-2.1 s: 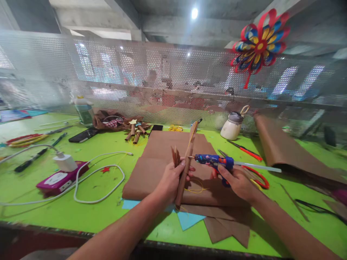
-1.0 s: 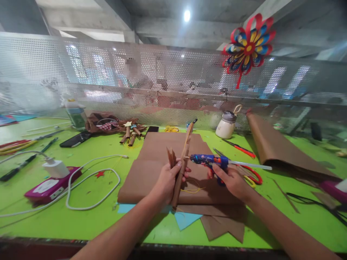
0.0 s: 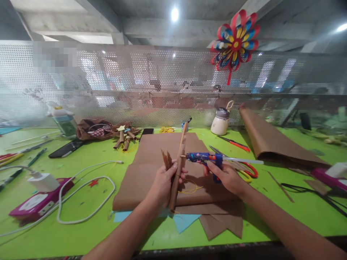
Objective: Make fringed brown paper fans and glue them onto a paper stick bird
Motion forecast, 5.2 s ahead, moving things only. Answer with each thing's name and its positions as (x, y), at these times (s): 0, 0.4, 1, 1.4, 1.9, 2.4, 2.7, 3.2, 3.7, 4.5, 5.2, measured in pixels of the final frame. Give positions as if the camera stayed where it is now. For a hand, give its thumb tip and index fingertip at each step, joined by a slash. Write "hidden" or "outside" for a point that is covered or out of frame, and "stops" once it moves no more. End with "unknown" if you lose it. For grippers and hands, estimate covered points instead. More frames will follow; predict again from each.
blue hot glue gun: (207, 158) (206, 160) (207, 160) (207, 159) (207, 159) (211, 156) (213, 155) (207, 147) (207, 148) (228, 141) (234, 137)
left hand: (179, 165)/(182, 164) (180, 164)/(183, 164) (179, 164)/(183, 165) (180, 165)/(183, 166) (179, 165)/(184, 167) (177, 165)/(182, 167) (174, 164)/(179, 167) (173, 164)/(177, 167) (174, 165)/(180, 170) (176, 165)/(179, 168) (177, 166)/(180, 167)
right hand: (209, 164)/(207, 176) (208, 165)/(208, 177) (209, 165)/(208, 176) (208, 165)/(208, 176) (209, 164)/(206, 174) (213, 162)/(208, 171) (209, 161)/(209, 160) (212, 149)/(208, 146) (213, 149)/(208, 146) (231, 147)/(233, 143) (236, 144)/(234, 139)

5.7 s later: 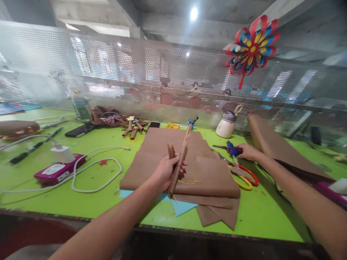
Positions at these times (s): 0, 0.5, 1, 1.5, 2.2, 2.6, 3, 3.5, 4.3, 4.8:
brown paper stick bird: (179, 162) (180, 160) (181, 165) (181, 166) (180, 169) (180, 171) (182, 161) stops
fringed brown paper fan: (172, 152) (172, 151) (175, 153) (175, 153) (176, 151) (177, 150) (193, 141) (195, 143) (197, 143) (198, 141)
fringed brown paper fan: (169, 151) (169, 149) (172, 150) (172, 150) (173, 149) (175, 147) (175, 150) stops
right hand: (238, 155)/(234, 151) (193, 156)/(192, 161) (179, 148)/(176, 148) (178, 150)/(178, 152) (174, 157)/(176, 160) (173, 156)/(179, 160) (188, 143)/(193, 147) (194, 144)/(199, 143) (193, 144)/(194, 149) (194, 142)/(196, 149)

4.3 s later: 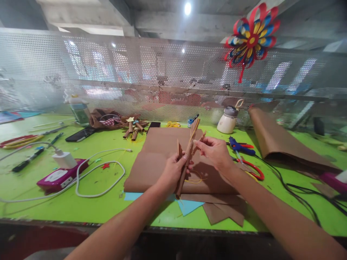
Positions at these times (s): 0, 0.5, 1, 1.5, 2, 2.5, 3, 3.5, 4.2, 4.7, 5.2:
right hand: (196, 142)/(198, 147) (197, 140)/(200, 147) (199, 137)/(202, 144) (197, 139)/(200, 146) (197, 142)/(200, 149) (203, 142)/(198, 146) (201, 143)/(199, 149) (199, 144)/(200, 148) (200, 143)/(203, 148) (197, 144)/(201, 140) (197, 141)/(200, 145)

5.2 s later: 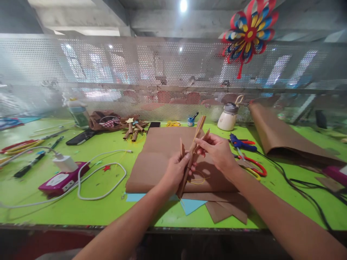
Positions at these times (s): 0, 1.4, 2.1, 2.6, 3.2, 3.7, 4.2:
fringed brown paper fan: (205, 136) (203, 139) (202, 137) (197, 137) stops
right hand: (197, 140)/(200, 143) (195, 143)/(198, 145) (195, 143)/(199, 147) (194, 147)/(195, 148) (195, 148)/(196, 151) (195, 148)/(195, 150) (195, 146)/(196, 146)

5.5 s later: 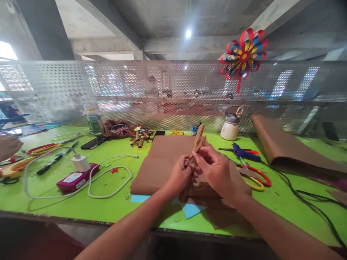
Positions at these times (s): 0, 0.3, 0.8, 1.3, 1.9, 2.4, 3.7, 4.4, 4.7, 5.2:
blue hot glue gun: (241, 152) (241, 152) (241, 152) (241, 152) (241, 152) (241, 152) (238, 151) (225, 147) (220, 152) (219, 154)
brown paper stick bird: (192, 162) (188, 164) (191, 165) (194, 165) (188, 163) (188, 164) (183, 163) stops
fringed brown paper fan: (198, 144) (188, 142) (191, 144) (192, 147) (185, 146) (185, 145) (178, 145) (180, 145) stops
fringed brown paper fan: (189, 159) (214, 144) (211, 149) (213, 150) (214, 147) (202, 156) (194, 156) (196, 156) (196, 157) (196, 160)
left hand: (195, 164)/(194, 159) (189, 160)/(190, 157) (189, 163)/(195, 162) (192, 161)/(198, 165) (193, 160)/(193, 162) (196, 161)/(199, 157) (191, 164)/(189, 162) (194, 163)/(191, 162) (195, 164)/(194, 162) (194, 162)/(195, 163)
right hand: (196, 156)/(196, 155) (213, 144)/(213, 143) (200, 152)/(202, 156) (199, 153)/(202, 157) (206, 150)/(204, 150) (198, 151)/(189, 154) (243, 155)/(242, 155) (232, 153)/(222, 153) (226, 158)/(217, 162) (223, 161)/(215, 165)

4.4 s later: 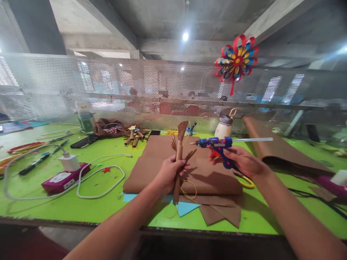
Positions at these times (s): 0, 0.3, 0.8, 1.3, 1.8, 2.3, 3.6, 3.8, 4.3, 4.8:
blue hot glue gun: (218, 146) (212, 150) (211, 153) (210, 155) (210, 155) (209, 154) (209, 155) (209, 155) (209, 154) (226, 145)
right hand: (224, 152)/(215, 152) (218, 157)/(210, 160) (216, 159)/(208, 164) (217, 162)/(207, 164) (216, 161)/(208, 166) (215, 161)/(211, 170) (215, 161)/(212, 170) (215, 161)/(212, 171) (215, 160)/(210, 166) (229, 151)/(227, 149)

